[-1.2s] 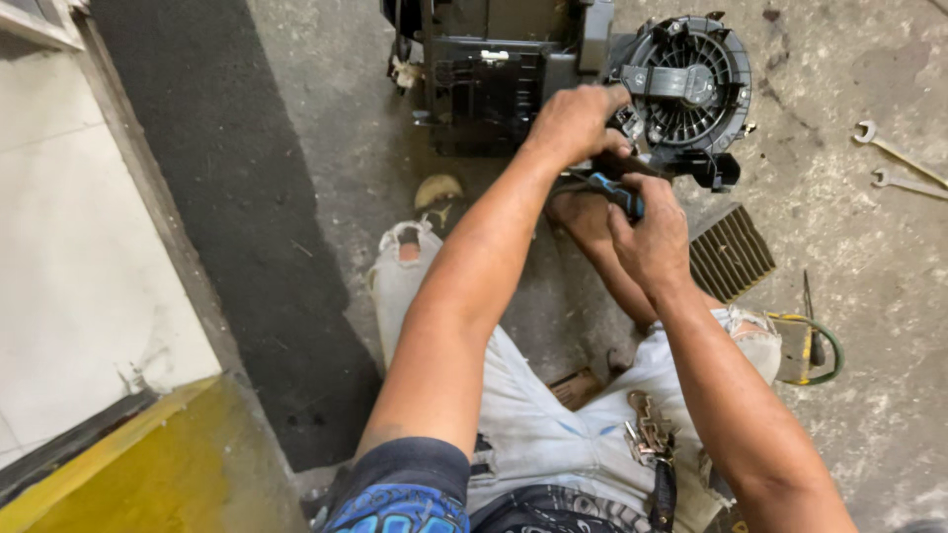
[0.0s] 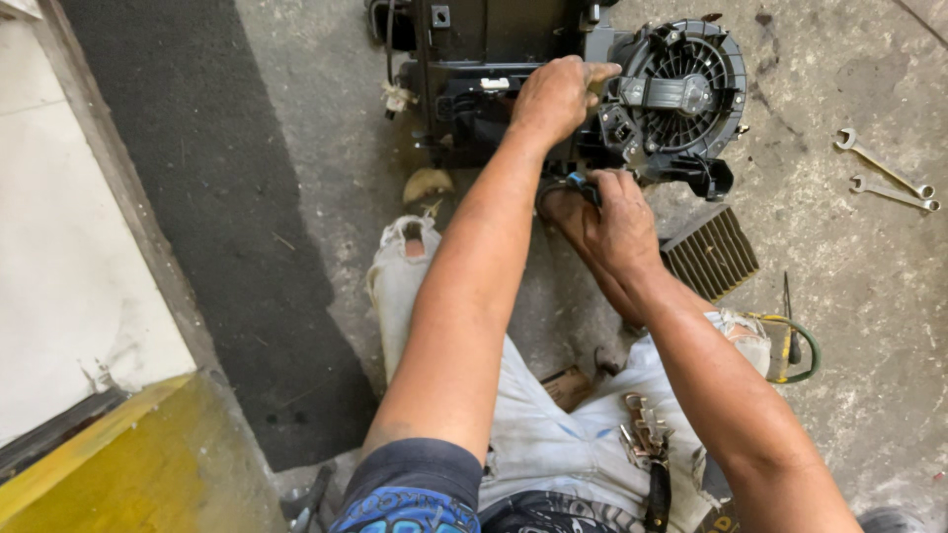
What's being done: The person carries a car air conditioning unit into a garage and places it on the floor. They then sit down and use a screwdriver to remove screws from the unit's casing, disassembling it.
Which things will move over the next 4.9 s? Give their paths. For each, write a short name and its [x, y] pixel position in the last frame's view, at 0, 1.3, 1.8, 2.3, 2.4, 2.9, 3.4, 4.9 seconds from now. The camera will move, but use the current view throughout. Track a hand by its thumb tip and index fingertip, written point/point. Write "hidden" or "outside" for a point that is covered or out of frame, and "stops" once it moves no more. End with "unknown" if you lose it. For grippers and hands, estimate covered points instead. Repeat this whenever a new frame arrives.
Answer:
blue and black screwdriver: [584, 184] [566, 171] [566, 171] [565, 176] [570, 173] stops
right hand: [593, 206]/[594, 173] [567, 201]/[582, 175] [565, 210]/[579, 176] [559, 208]/[565, 175] [561, 205]/[583, 176] [576, 187]/[595, 162] [572, 201]/[588, 170] [569, 204]/[583, 165]

